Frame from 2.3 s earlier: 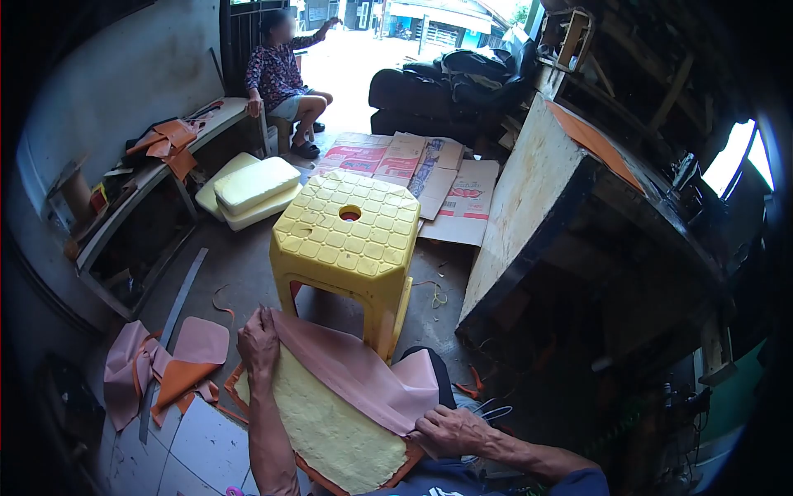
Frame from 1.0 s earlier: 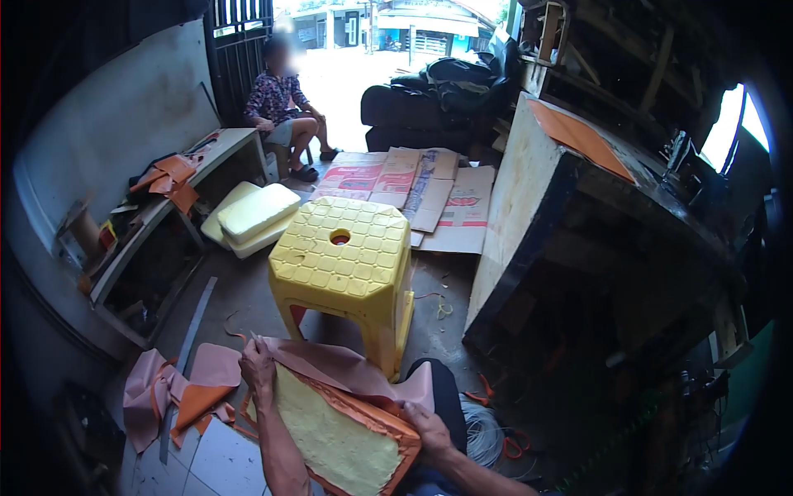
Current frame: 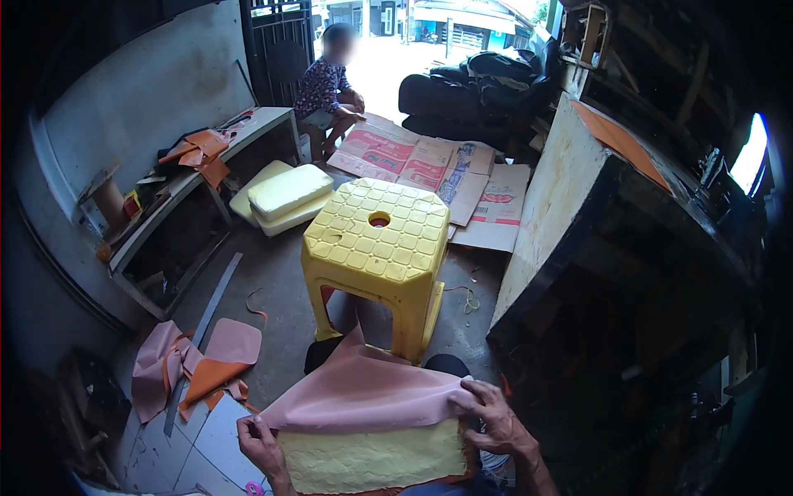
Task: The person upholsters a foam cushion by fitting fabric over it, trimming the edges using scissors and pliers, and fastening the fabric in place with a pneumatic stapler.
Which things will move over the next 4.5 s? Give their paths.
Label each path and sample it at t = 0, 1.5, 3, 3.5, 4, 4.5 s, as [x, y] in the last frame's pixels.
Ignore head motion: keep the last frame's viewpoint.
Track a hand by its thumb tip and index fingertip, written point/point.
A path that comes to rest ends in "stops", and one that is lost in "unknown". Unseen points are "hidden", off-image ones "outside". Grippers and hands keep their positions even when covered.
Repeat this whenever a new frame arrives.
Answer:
foam cushion with pink and orange fabric cover: [369, 432] [430, 433] [465, 428] stops
blue pneumatic stapler: hidden [528, 491] [528, 491] [513, 494] [524, 462] [530, 416]
left hand: [256, 416]/[260, 424] [455, 413]/[457, 398] [478, 423]/[459, 384] [469, 419]/[453, 381] [474, 414]/[458, 381] [485, 418]/[468, 384]
right hand: [463, 428]/[454, 398] [498, 396]/[505, 385] [508, 398]/[511, 395] outside/[510, 491] [517, 474]/[525, 466] [512, 441]/[515, 440]

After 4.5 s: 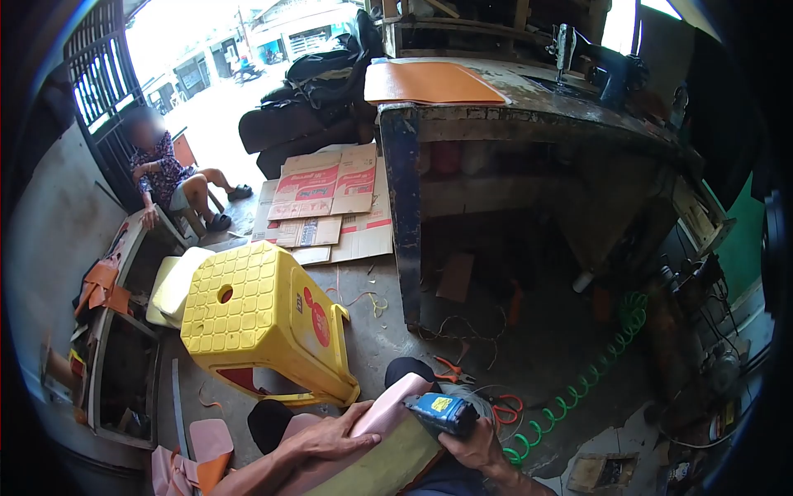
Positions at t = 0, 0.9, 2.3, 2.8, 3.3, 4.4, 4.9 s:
foam cushion with pink and orange fabric cover: [375, 446] [365, 431] [337, 435] [337, 433] [338, 440] [347, 438] [356, 428]
blue pneumatic stapler: [444, 414] [431, 422] [335, 489] [354, 473] [379, 437] [397, 416] [520, 399]
left hand: [384, 440]/[368, 405] [369, 399]/[354, 371] [306, 495]/[300, 436] [312, 493]/[300, 436] [313, 491]/[302, 438] [313, 493]/[305, 439] [303, 468]/[300, 437]
right hand: [444, 440]/[446, 439] [433, 440]/[441, 432] outside [353, 495]/[355, 483] [376, 460]/[383, 450] [399, 440]/[401, 422] [524, 411]/[530, 397]

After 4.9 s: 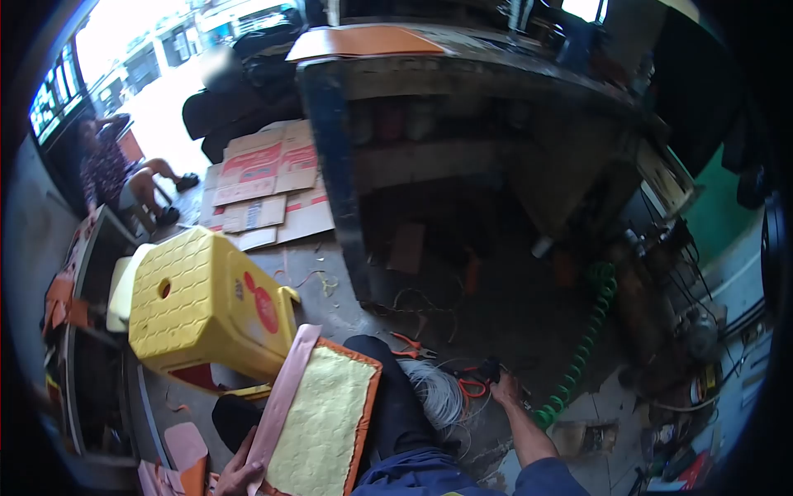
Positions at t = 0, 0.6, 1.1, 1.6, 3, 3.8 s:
foam cushion with pink and orange fabric cover: [312, 419] [342, 379] [356, 368] [340, 387] [285, 485] outside
blue pneumatic stapler: [486, 371] [511, 380] [511, 380] [511, 380] hidden hidden
left hand: [264, 469]/[258, 434] [305, 429]/[292, 393] [378, 404]/[360, 372] [353, 438]/[329, 405] outside outside
right hand: [491, 384]/[496, 369] [550, 396]/[554, 393] [681, 316]/[684, 315] [658, 316]/[663, 313] [280, 437]/[265, 436] [310, 430]/[298, 428]

